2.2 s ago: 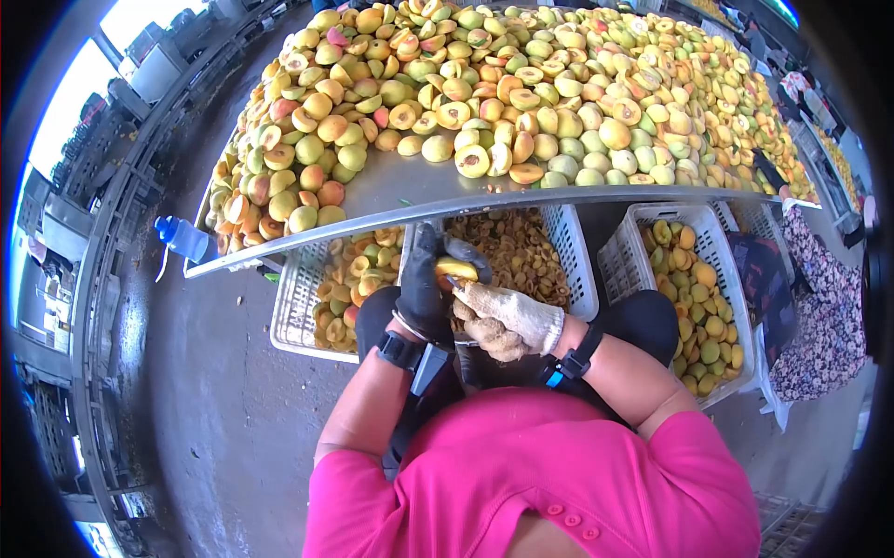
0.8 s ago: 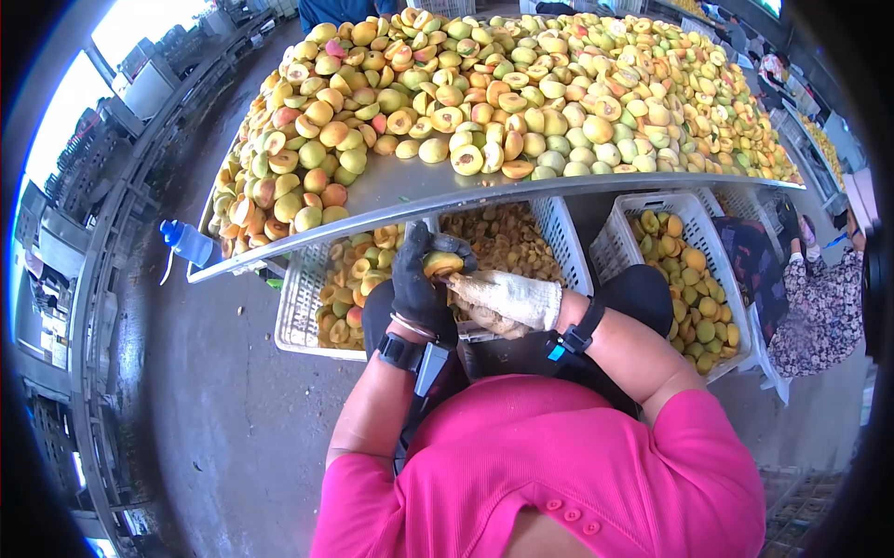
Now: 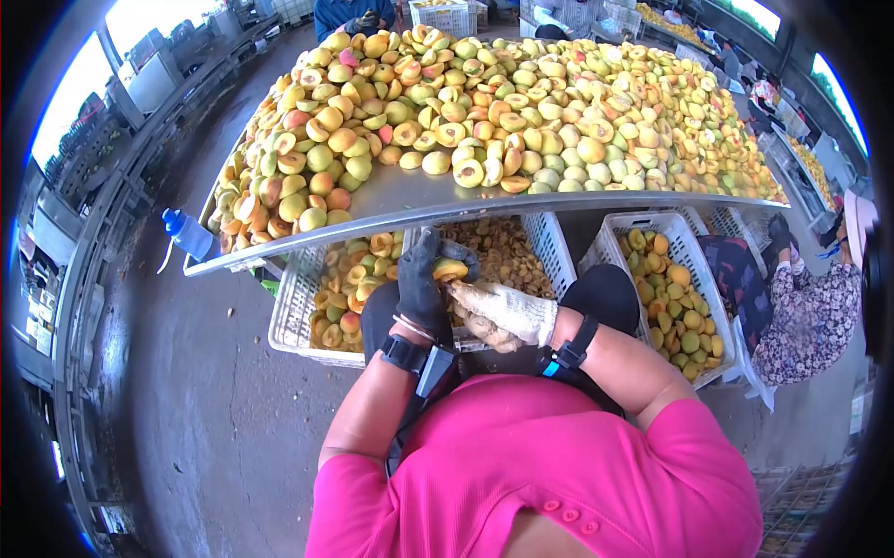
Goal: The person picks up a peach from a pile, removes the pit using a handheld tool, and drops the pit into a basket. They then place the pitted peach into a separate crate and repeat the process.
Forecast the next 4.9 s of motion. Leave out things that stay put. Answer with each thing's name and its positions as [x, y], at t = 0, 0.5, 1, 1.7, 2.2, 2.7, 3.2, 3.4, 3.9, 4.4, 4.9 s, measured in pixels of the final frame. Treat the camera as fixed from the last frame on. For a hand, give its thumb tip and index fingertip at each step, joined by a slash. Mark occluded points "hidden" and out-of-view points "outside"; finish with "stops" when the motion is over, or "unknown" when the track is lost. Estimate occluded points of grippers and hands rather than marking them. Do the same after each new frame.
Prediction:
metal pitting tool: [450, 286] [460, 287] [457, 275] [453, 280] [449, 279] [455, 276] [454, 274] [455, 277] [446, 284] [497, 228] [501, 223]
yellow peach half: [448, 269] [461, 269] [449, 261] [441, 268] [440, 265] [447, 262] [445, 262] [446, 264] [426, 260] hidden hidden
left hand: [427, 234]/[453, 249] [449, 232]/[469, 252] [428, 238]/[449, 231] [409, 248]/[440, 244] [412, 245]/[449, 249] [423, 231]/[449, 241] [421, 233]/[449, 236] [423, 231]/[451, 242] [388, 236]/[418, 225] [363, 230]/[367, 215] [487, 226]/[491, 219]
right hand: [458, 287]/[466, 315] [462, 289]/[468, 314] [467, 280]/[467, 305] [452, 286]/[454, 304] [453, 283]/[462, 304] [457, 283]/[453, 301] [458, 281]/[465, 299] [457, 285]/[455, 290] [465, 289]/[467, 314] [498, 240]/[502, 237] [507, 244]/[515, 229]

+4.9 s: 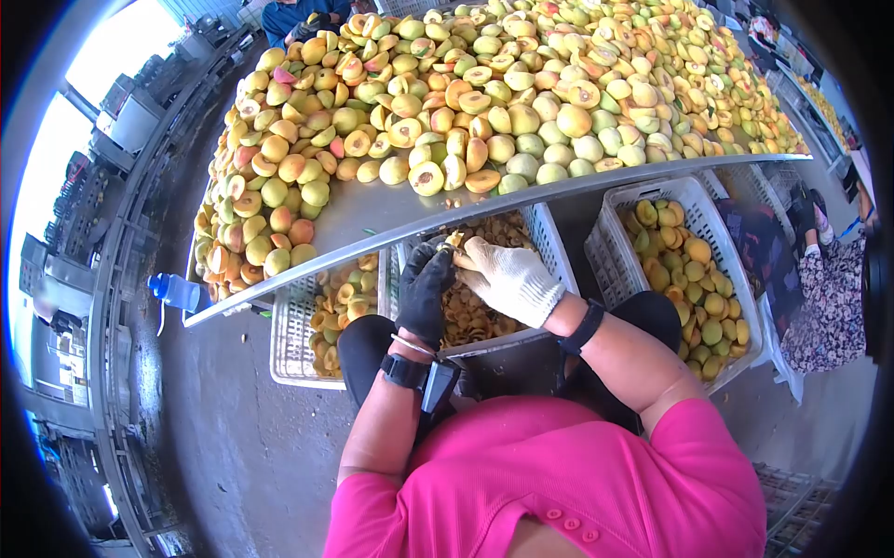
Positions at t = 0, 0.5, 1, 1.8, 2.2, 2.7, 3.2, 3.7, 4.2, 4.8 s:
metal pitting tool: [455, 250] [477, 213] [482, 199] [464, 226] [459, 248] [454, 259] [460, 257] [458, 262] [453, 269] [457, 271]
yellow-green peach half: [426, 179] [426, 179] [433, 175] [454, 226] [447, 239] [447, 244] [448, 239] [445, 246] [444, 254] [445, 254]
left hand: [440, 255]/[446, 242] [422, 187]/[393, 170] [438, 176]/[420, 164] [425, 216]/[440, 197] [416, 225]/[439, 210] [417, 220]/[443, 217] [438, 220]/[433, 214] [416, 220]/[451, 220] [413, 223]/[442, 228] [436, 226]/[456, 236]
right hand: [465, 274]/[473, 253] [477, 225]/[475, 236] [485, 211]/[479, 225] [471, 248]/[472, 236] [462, 258]/[472, 255] [459, 275]/[455, 274] [458, 266]/[450, 284] [459, 269]/[448, 285] [453, 278]/[445, 297] [457, 278]/[453, 310]

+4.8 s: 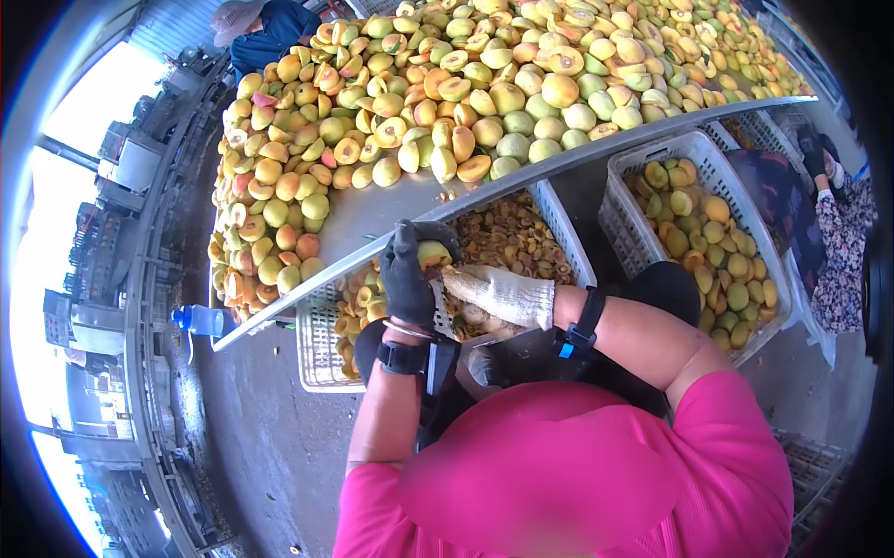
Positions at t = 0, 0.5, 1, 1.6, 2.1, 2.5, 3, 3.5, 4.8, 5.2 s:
metal pitting tool: [446, 272] [444, 278] [445, 283] [444, 287] [446, 287] [445, 294] [441, 291] [416, 305] [407, 261] [452, 142]
yellow-green peach half: [433, 255] [436, 262] [438, 266] [437, 273] [436, 271] [442, 277] [438, 278] [410, 291] hidden hidden
left hand: [418, 229]/[442, 234] [397, 232]/[442, 238] [405, 234]/[442, 246] [416, 252]/[440, 251] [420, 254]/[436, 257] [423, 248]/[447, 258] [407, 247]/[430, 255] [379, 260]/[394, 265] [282, 317]/[289, 302] [264, 294]/[252, 280]
right hand: [446, 279]/[448, 311] [447, 283]/[457, 313] [450, 285]/[467, 316] [448, 291]/[458, 318] [444, 294]/[460, 321] [448, 294]/[466, 322] [455, 291]/[461, 320] [436, 303]/[436, 335] [409, 278]/[417, 287] [451, 162]/[465, 139]

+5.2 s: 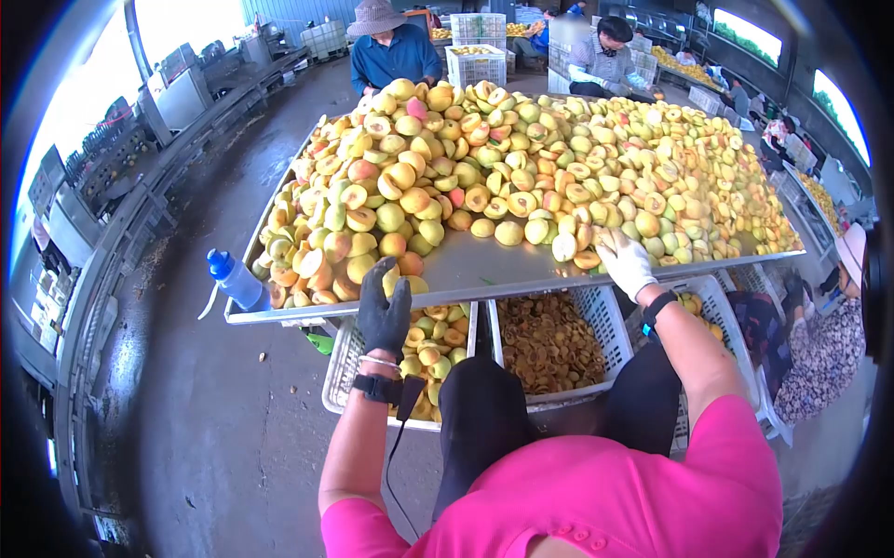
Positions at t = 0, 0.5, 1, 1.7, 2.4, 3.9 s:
left hand: [404, 282]/[390, 263] [427, 170]/[401, 146] [468, 209]/[439, 193] [348, 246]/[317, 233] [454, 239]/[433, 213] [361, 293]/[355, 281]

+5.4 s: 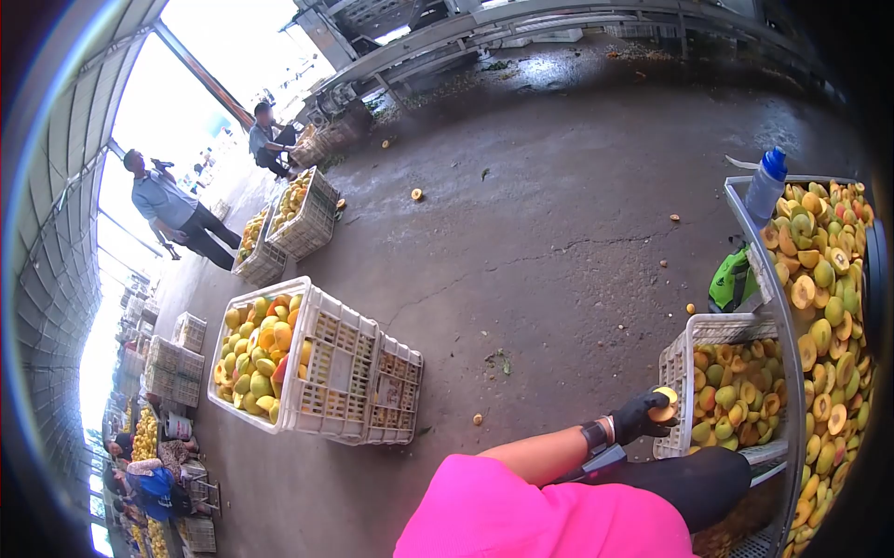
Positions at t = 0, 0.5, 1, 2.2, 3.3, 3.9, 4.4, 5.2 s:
metal pitting tool: hidden hidden [782, 546] hidden [743, 556] outside outside hidden
orange peach half: hidden [694, 400] [775, 427] outside [755, 548] [755, 553] outside hidden

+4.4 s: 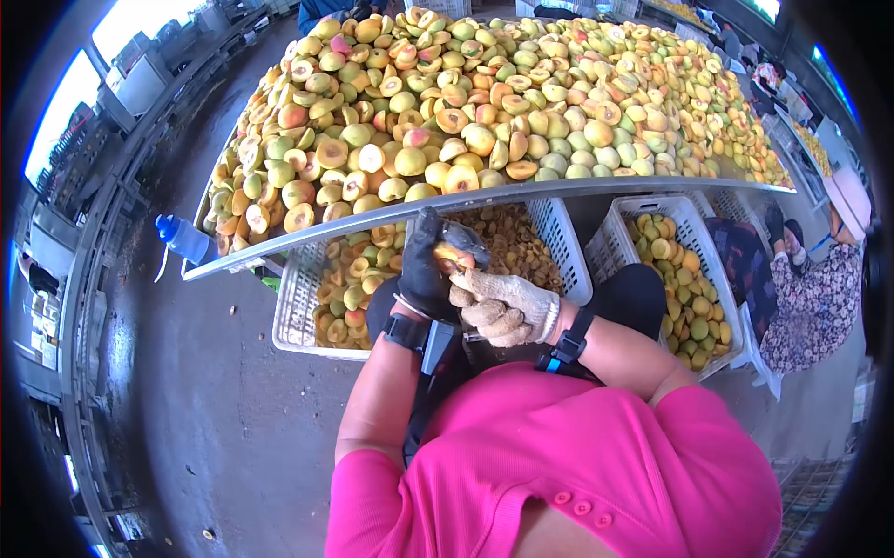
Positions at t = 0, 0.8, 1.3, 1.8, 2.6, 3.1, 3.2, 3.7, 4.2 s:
metal pitting tool: [457, 272] [503, 196] [534, 192] [506, 212] [494, 232] [499, 232] [503, 227] [513, 222] [480, 228]
large orange peach half: [461, 181] [461, 181] [457, 174] [489, 196] [489, 218] [498, 221] [496, 217] [386, 226] hidden
left hand: [426, 213]/[458, 234] [460, 186]/[444, 154] [454, 170]/[446, 160] [499, 200]/[484, 178] [462, 194]/[485, 194] [482, 189]/[505, 211] [475, 184]/[504, 200] [367, 206]/[379, 200] [312, 216]/[285, 217]
right hand: [470, 273]/[470, 301] [515, 202]/[506, 224] [543, 202]/[531, 224] [513, 223]/[505, 237] [495, 247]/[488, 240] [510, 234]/[508, 262] [515, 232]/[512, 256] [523, 221]/[512, 239] [491, 229]/[483, 252]

